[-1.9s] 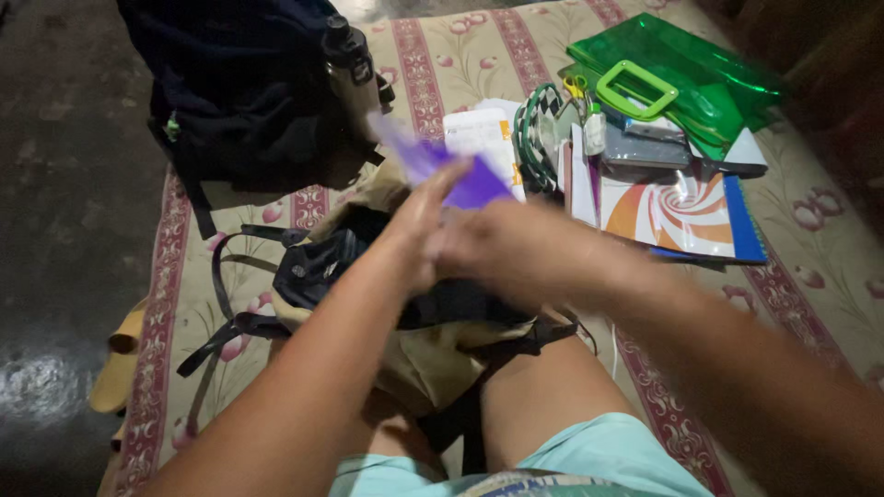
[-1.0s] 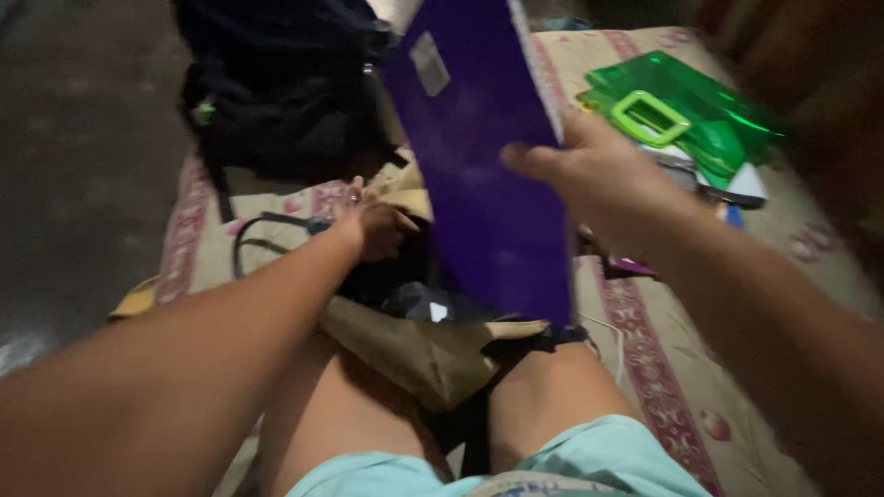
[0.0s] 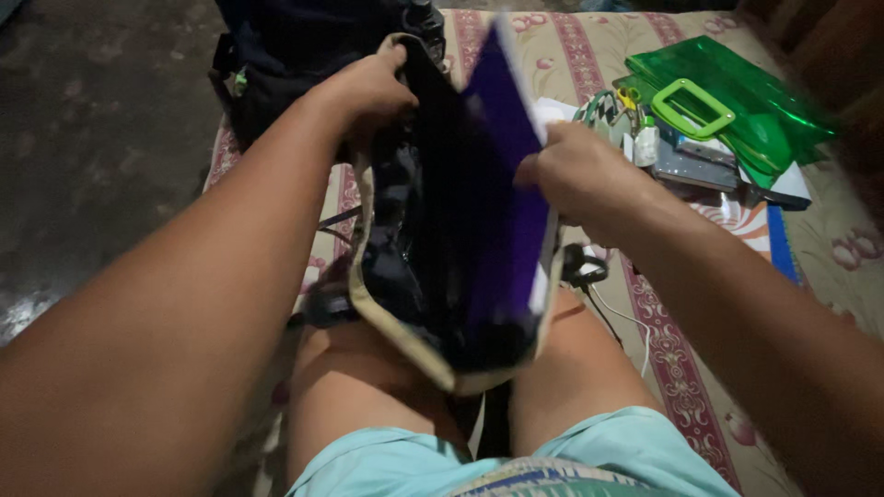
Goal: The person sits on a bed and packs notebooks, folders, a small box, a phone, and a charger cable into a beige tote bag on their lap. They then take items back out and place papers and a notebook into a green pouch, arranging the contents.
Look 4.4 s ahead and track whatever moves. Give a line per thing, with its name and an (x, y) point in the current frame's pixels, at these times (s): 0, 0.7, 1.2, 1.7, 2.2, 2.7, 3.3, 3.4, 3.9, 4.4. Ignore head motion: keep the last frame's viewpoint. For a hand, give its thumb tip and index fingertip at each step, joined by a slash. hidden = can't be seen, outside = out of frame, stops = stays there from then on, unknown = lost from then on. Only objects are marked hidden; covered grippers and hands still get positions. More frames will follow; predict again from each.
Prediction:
beige tote bag: (435, 235) (427, 248) (411, 243) (439, 233) (443, 228) (440, 303) (440, 303) (421, 299) (395, 278) (400, 267)
purple notebook: (504, 186) (435, 240) (363, 256) stops
magenta LMC notebook: (677, 255) (677, 255) (662, 258) (654, 259) (637, 184) (612, 194) (294, 194) (248, 239) (355, 259) (395, 290)
left hand: (402, 109)/(398, 49) (367, 154)/(362, 94) (463, 224)/(468, 201) (527, 257)/(533, 245) (526, 252)/(532, 241) (540, 191)/(533, 208) (218, 197)/(217, 213) (171, 207)/(181, 229) (314, 215)/(324, 229) (363, 268)/(347, 262)
right hand: (514, 180)/(509, 173) (397, 232)/(411, 211) (609, 199)/(592, 200) (662, 258)/(651, 261) (673, 233)/(670, 227) (614, 255)/(598, 253) (495, 262)/(482, 275) (483, 245)/(474, 243) (512, 264)/(493, 243) (515, 272)/(503, 251)

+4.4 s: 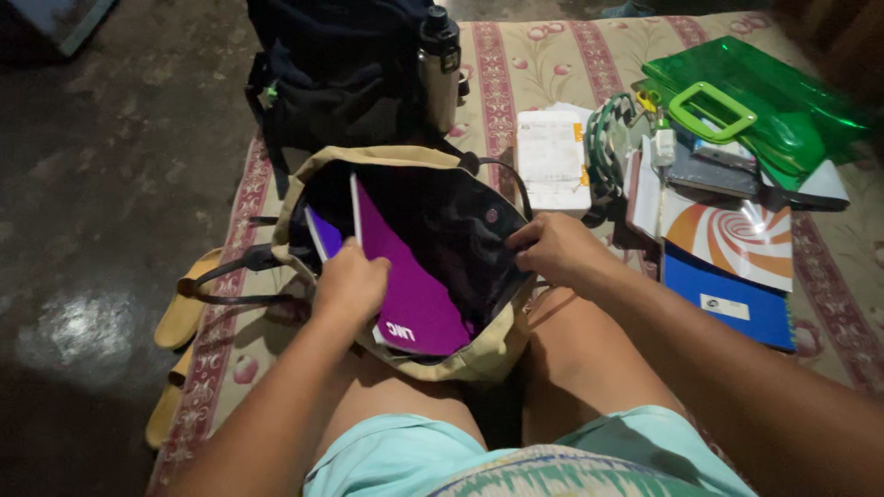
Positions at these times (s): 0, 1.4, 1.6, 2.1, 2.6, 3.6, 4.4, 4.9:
beige tote bag: (412, 260) (402, 249) (402, 249) (402, 249) (402, 249) (407, 272) (396, 276) (398, 273)
magenta LMC notebook: (407, 283) (384, 293) stops
bright blue notebook: (725, 297) (715, 296) (716, 298) (640, 197) (357, 195) (355, 253) (389, 284) (387, 294)
left hand: (378, 262)/(363, 258) (620, 239)/(615, 216) (618, 248)/(615, 228) (566, 238)/(557, 240) (314, 187)/(324, 206) (305, 196)/(313, 208) (379, 279)/(368, 283) (377, 291)/(320, 274)
right hand: (521, 264)/(510, 246) (681, 297)/(668, 302) (688, 293)/(677, 291) (644, 232)/(637, 233) (453, 257)/(425, 322) (508, 237)/(504, 227) (503, 261)/(494, 244) (492, 268)/(487, 233)

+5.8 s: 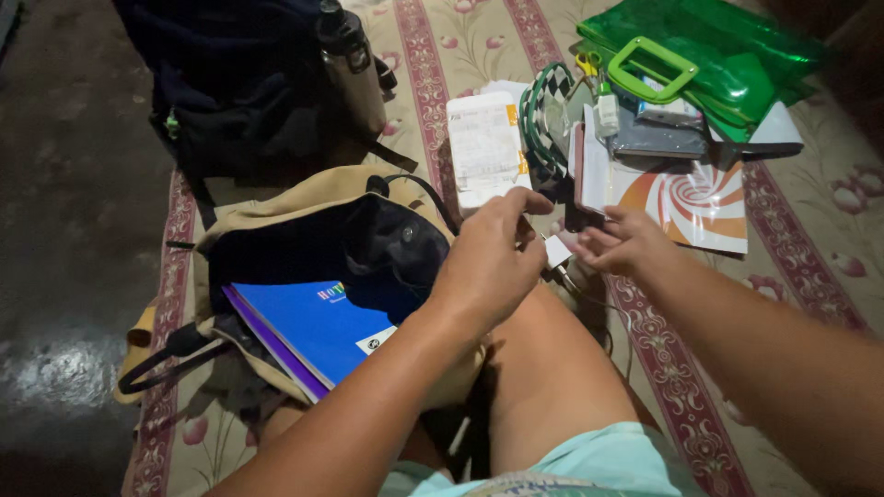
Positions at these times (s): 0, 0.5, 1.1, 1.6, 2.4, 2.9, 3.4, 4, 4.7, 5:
beige tote bag: (338, 283) (338, 283) (338, 283) (338, 283) (380, 303) (345, 303) (345, 298) (274, 342) (381, 313) (399, 315)
small white box with orange marks: (488, 152) (488, 152) (482, 144) (334, 145) (322, 353) (289, 322) (289, 322) (289, 322) (402, 313) (379, 330)
left hand: (538, 239)/(541, 207) (546, 222)/(548, 203) (448, 217)/(457, 196) (324, 149)/(331, 151) (309, 291)/(319, 305) (197, 304)/(156, 292) (252, 333)/(267, 351) outside (362, 277)/(353, 246) (323, 315)/(334, 297)
right hand: (603, 207)/(594, 217) (615, 203)/(602, 214) (521, 168)/(514, 186) (488, 181)/(479, 193) (467, 191)/(458, 176) (396, 241)/(389, 168) (396, 198)/(392, 165) (277, 139)/(271, 106) (419, 323)/(385, 279) (407, 359)/(370, 298)

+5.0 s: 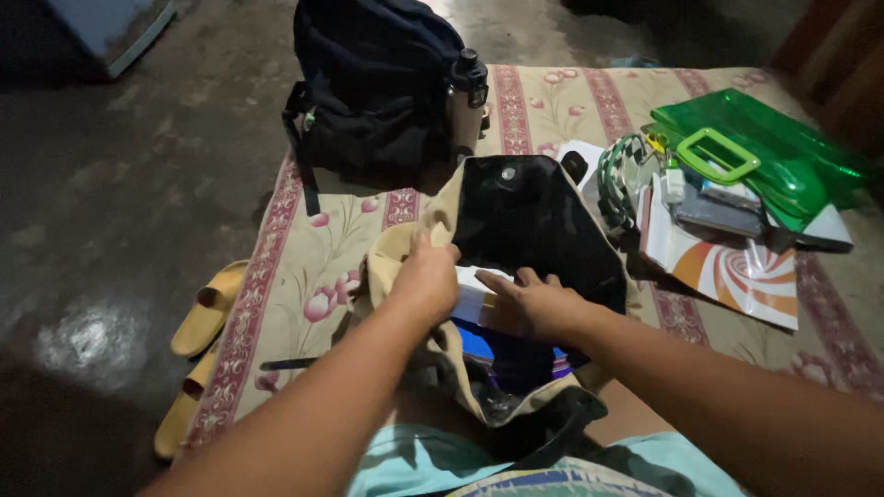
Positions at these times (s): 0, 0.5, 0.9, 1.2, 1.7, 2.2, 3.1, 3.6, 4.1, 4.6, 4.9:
beige tote bag: (497, 290) (493, 274) (496, 266) (502, 276) (511, 265) (516, 263) (517, 255) (517, 264) (514, 267) (517, 278) (512, 277)
small white box with orange marks: (483, 297) (472, 295) (405, 273) (415, 274) (443, 275) stops
green checkered pouch: (624, 177) (624, 177) (624, 177) (624, 177) (624, 177) (622, 154) (743, 234) (767, 290) stops
yellow and white notebook: (583, 163) (583, 163) (583, 163) (583, 163) (583, 163) (583, 163) (583, 163) (583, 163) (598, 150) (593, 158) (588, 154)
left hand: (439, 274)/(447, 263) (412, 278)/(424, 239) (367, 258)/(386, 208) (392, 246)/(411, 206) (557, 270)/(565, 238) (572, 279)/(574, 255) (585, 310)/(587, 287) (597, 293)/(598, 278) (594, 288)/(592, 281) (574, 306)/(573, 298) (578, 304)/(576, 298)
right hand: (505, 325)/(477, 270) (536, 311)/(492, 267) (420, 282)/(421, 261) (411, 285)/(412, 258) (629, 180)/(613, 170) (581, 192)/(586, 196) (756, 273)/(744, 269) (613, 225)/(613, 227) (613, 197)/(603, 221) (594, 202)/(602, 223) (597, 195)/(601, 214)

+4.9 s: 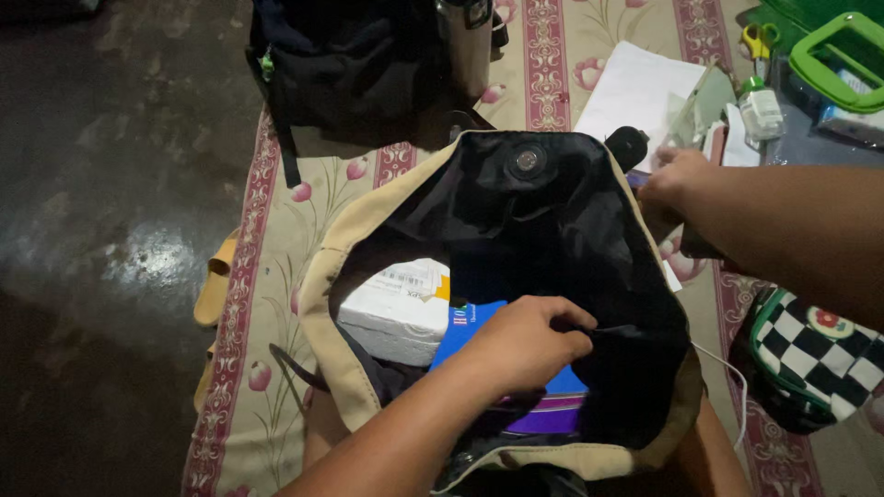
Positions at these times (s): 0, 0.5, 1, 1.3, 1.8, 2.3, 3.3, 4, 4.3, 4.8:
beige tote bag: (497, 304) (495, 294) (496, 328) (495, 348) (475, 347) (492, 353) (470, 452) (470, 452) (456, 379) (495, 332)
yellow and white notebook: (638, 108) (653, 92) (767, 294) (768, 300) (766, 341) (815, 401) hidden outside outside (499, 440)
dark blue notebook: (638, 179) (652, 159) (731, 342) (746, 322) (735, 360) (745, 379) outside stops
white paper pad: hidden hidden (659, 263) (656, 265) (660, 291) (694, 356) stops
left hand: (583, 349)/(586, 329) (593, 344)/(595, 320) (608, 391)/(613, 362) (576, 397)/(580, 366) (578, 243)/(586, 273) (611, 290)/(606, 297) (409, 209)/(540, 159) (453, 329)/(475, 334) (438, 344)/(425, 356) (474, 233)/(483, 133)
right hand: (652, 153)/(655, 176) (671, 140)/(669, 150) (798, 330)/(779, 328) (817, 319)/(808, 323) (815, 379)/(834, 359) (713, 351)/(723, 350) outside/(799, 155) (583, 485)/(489, 360) (589, 449)/(521, 354) (508, 391)/(491, 339)

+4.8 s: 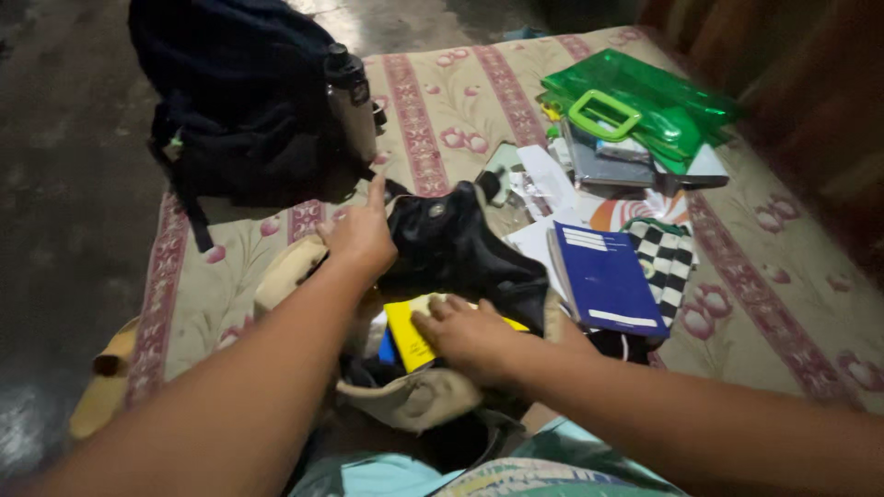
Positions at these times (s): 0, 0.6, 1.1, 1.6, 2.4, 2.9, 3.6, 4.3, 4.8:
beige tote bag: (421, 297) (401, 307) (411, 301) (412, 297) (403, 324) (395, 305) (419, 283) (400, 298) (424, 295)
yellow and white notebook: (435, 329) (447, 344) stops
dark blue notebook: (608, 276) (608, 276) (602, 261) (616, 268) (449, 260) (477, 359) (434, 314) (405, 306) hidden
white paper pad: (536, 248) (536, 248) (536, 248) (536, 248) (536, 248) (536, 248) (536, 248) (569, 264) (585, 260)
left hand: (391, 238)/(383, 163) (425, 259)/(430, 226) (496, 346)/(503, 318) (494, 321)/(494, 294) (379, 220)/(437, 214) (407, 206)/(395, 184) (363, 205)/(358, 182) (476, 382)/(470, 367) (503, 330)/(499, 312)
right hand: (443, 352)/(422, 318) (532, 222)/(520, 214) (588, 294)/(594, 279) (623, 320)/(608, 282) (585, 232)/(547, 216) (580, 346)/(565, 373) (487, 301)/(504, 319) (606, 298)/(598, 311) (619, 287)/(620, 299)

